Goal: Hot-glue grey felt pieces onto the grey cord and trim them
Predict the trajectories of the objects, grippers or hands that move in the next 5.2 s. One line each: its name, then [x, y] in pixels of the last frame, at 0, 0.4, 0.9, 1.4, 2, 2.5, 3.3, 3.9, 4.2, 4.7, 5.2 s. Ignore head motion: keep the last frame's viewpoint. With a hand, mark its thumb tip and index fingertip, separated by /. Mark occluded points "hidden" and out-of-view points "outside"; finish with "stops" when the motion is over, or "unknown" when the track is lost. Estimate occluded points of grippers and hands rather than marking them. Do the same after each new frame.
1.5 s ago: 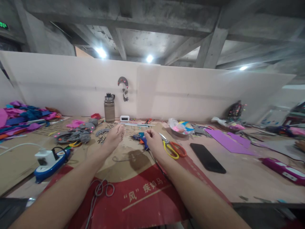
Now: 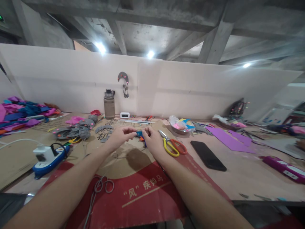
blue hot glue gun: [142, 139] [142, 139] [142, 139] [142, 139] [142, 139] [142, 139] [142, 139] [142, 138] [143, 137] [149, 120] [141, 123]
small teal felt piece: [139, 134] [138, 135] [138, 135] [136, 136] [137, 135] [136, 135] [128, 127] [110, 113] [120, 119] [124, 121] [123, 121]
left hand: [137, 134]/[138, 133] [137, 133]/[137, 135] [138, 137]/[140, 133] [137, 135]/[137, 137] [137, 134]/[138, 135] [134, 133]/[135, 135] [128, 125]/[127, 126] [107, 113]/[105, 113] [119, 117]/[118, 117] [123, 119]/[123, 120] [122, 120]/[121, 120]
right hand: [143, 131]/[142, 133] [141, 132]/[140, 135] [141, 133]/[141, 135] [139, 135]/[138, 134] [140, 134]/[138, 135] [139, 134]/[137, 135] [139, 134]/[137, 136] [142, 132]/[142, 138] [143, 141]/[148, 141] [149, 128]/[150, 124] [140, 133]/[140, 126]

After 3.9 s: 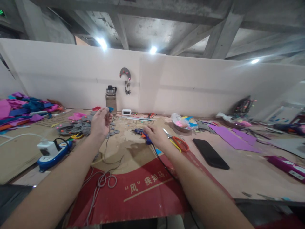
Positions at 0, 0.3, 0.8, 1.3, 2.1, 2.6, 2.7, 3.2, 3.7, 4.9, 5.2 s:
blue hot glue gun: [143, 135] [145, 134] [151, 117] [143, 119] [142, 120] [142, 121] [142, 121] [143, 120] [143, 120] [143, 120] [145, 121]
small teal felt piece: [111, 109] [122, 115] [126, 117] [125, 117] [127, 118] [127, 118] [127, 118] [126, 117] [126, 117] [124, 115] [123, 115]
left hand: [109, 109]/[107, 109] [121, 113]/[120, 113] [125, 116]/[125, 116] [123, 116]/[123, 116] [126, 117]/[125, 118] [126, 117]/[125, 117] [126, 116]/[125, 118] [124, 116]/[123, 117] [126, 117]/[125, 117] [123, 115]/[122, 116] [122, 115]/[121, 115]
right hand: [144, 128]/[143, 135] [144, 138]/[149, 138] [151, 125]/[152, 121] [142, 130]/[142, 123] [141, 130]/[143, 121] [142, 129]/[143, 120] [142, 129]/[143, 119] [142, 129]/[143, 120] [142, 130]/[142, 120] [142, 129]/[143, 120] [144, 128]/[145, 123]

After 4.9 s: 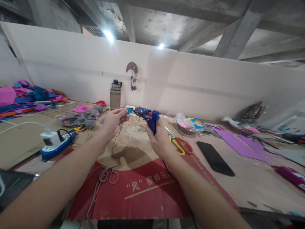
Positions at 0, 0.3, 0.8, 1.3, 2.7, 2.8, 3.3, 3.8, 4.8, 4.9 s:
blue hot glue gun: [150, 117] [151, 118] [149, 127] [163, 132] hidden hidden hidden hidden hidden hidden
small teal felt piece: [129, 111] [129, 110] [136, 117] [141, 120] [141, 121] [141, 122] [141, 122] stops
left hand: [128, 110]/[127, 111] [127, 110]/[126, 110] [134, 119]/[136, 118] [138, 121]/[139, 118] [140, 120]/[141, 121] [140, 119]/[141, 121] [141, 120]/[141, 122] [140, 120]/[140, 122] [143, 122]/[141, 121] [143, 122]/[142, 120]
right hand: [148, 127]/[149, 117] [149, 126]/[150, 121] [147, 123]/[149, 124] [140, 126]/[145, 122] [144, 123]/[144, 126] [144, 123]/[144, 126] [145, 123]/[146, 127] stops

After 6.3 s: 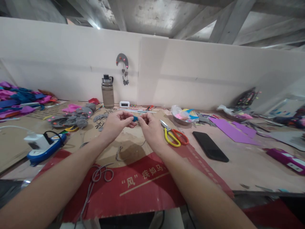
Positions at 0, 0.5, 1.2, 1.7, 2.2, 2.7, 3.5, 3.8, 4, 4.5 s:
small teal felt piece: [135, 119] [133, 120] [132, 119] [135, 120] [136, 121] [136, 123] [129, 116] [116, 105] [110, 101] [119, 105]
left hand: [135, 117]/[134, 117] [132, 118]/[133, 119] [132, 116]/[132, 118] [130, 114]/[133, 117] [129, 114]/[127, 117] [135, 122]/[137, 122] [130, 114]/[130, 115] [114, 103]/[114, 104] [108, 101]/[108, 101] [117, 104]/[117, 105]
right hand: [140, 117]/[139, 120] [137, 119]/[138, 120] [137, 120]/[138, 122] [139, 119]/[139, 122] [140, 119]/[139, 122] [140, 122]/[138, 123] [137, 122]/[134, 124] [120, 146]/[118, 141] [139, 125]/[130, 124] [146, 130]/[151, 131]

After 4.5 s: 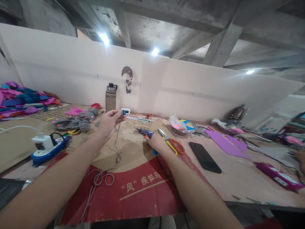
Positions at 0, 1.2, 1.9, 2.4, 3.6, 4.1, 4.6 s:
blue hot glue gun: [147, 134] [142, 120] [143, 120] [143, 120] hidden [141, 131] [141, 131]
small teal felt piece: [124, 113] [126, 115] [127, 115] [126, 115] [136, 124] [139, 125] [139, 126]
left hand: [122, 112]/[122, 112] [126, 114]/[125, 115] [126, 115]/[125, 116] [126, 114]/[125, 115] [134, 125]/[136, 123] [139, 124]/[140, 124] [139, 126]/[141, 124]
right hand: [146, 137]/[150, 138] [141, 130]/[140, 124] [141, 130]/[140, 124] [141, 129]/[141, 125] [137, 126]/[140, 125] [143, 124]/[142, 127] [143, 124]/[141, 126]

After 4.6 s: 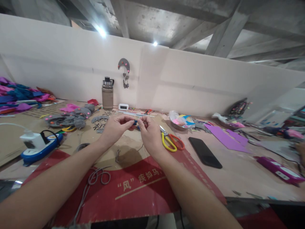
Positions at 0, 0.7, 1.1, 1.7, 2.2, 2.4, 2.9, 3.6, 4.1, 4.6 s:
blue hot glue gun: [137, 127] hidden hidden hidden hidden hidden hidden [144, 131] [147, 124] [140, 115]
small teal felt piece: [135, 122] [137, 124] [135, 125] [135, 124] [134, 125] [135, 125] [132, 122] [114, 107] [118, 110] [118, 110]
left hand: [135, 121]/[137, 120] [136, 125]/[137, 124] [136, 122]/[135, 124] [135, 121]/[134, 123] [135, 122]/[133, 125] [136, 123]/[135, 125] [132, 119]/[131, 121] [112, 104]/[111, 106] [116, 108]/[117, 110] [117, 108]/[117, 111]
right hand: [139, 119]/[138, 122] [139, 121]/[138, 124] [139, 121]/[137, 124] [138, 122]/[136, 123] [139, 123]/[137, 125] [139, 124]/[137, 125] [138, 124]/[136, 124] [145, 131]/[151, 132] [147, 128]/[147, 129] [138, 126]/[137, 121]

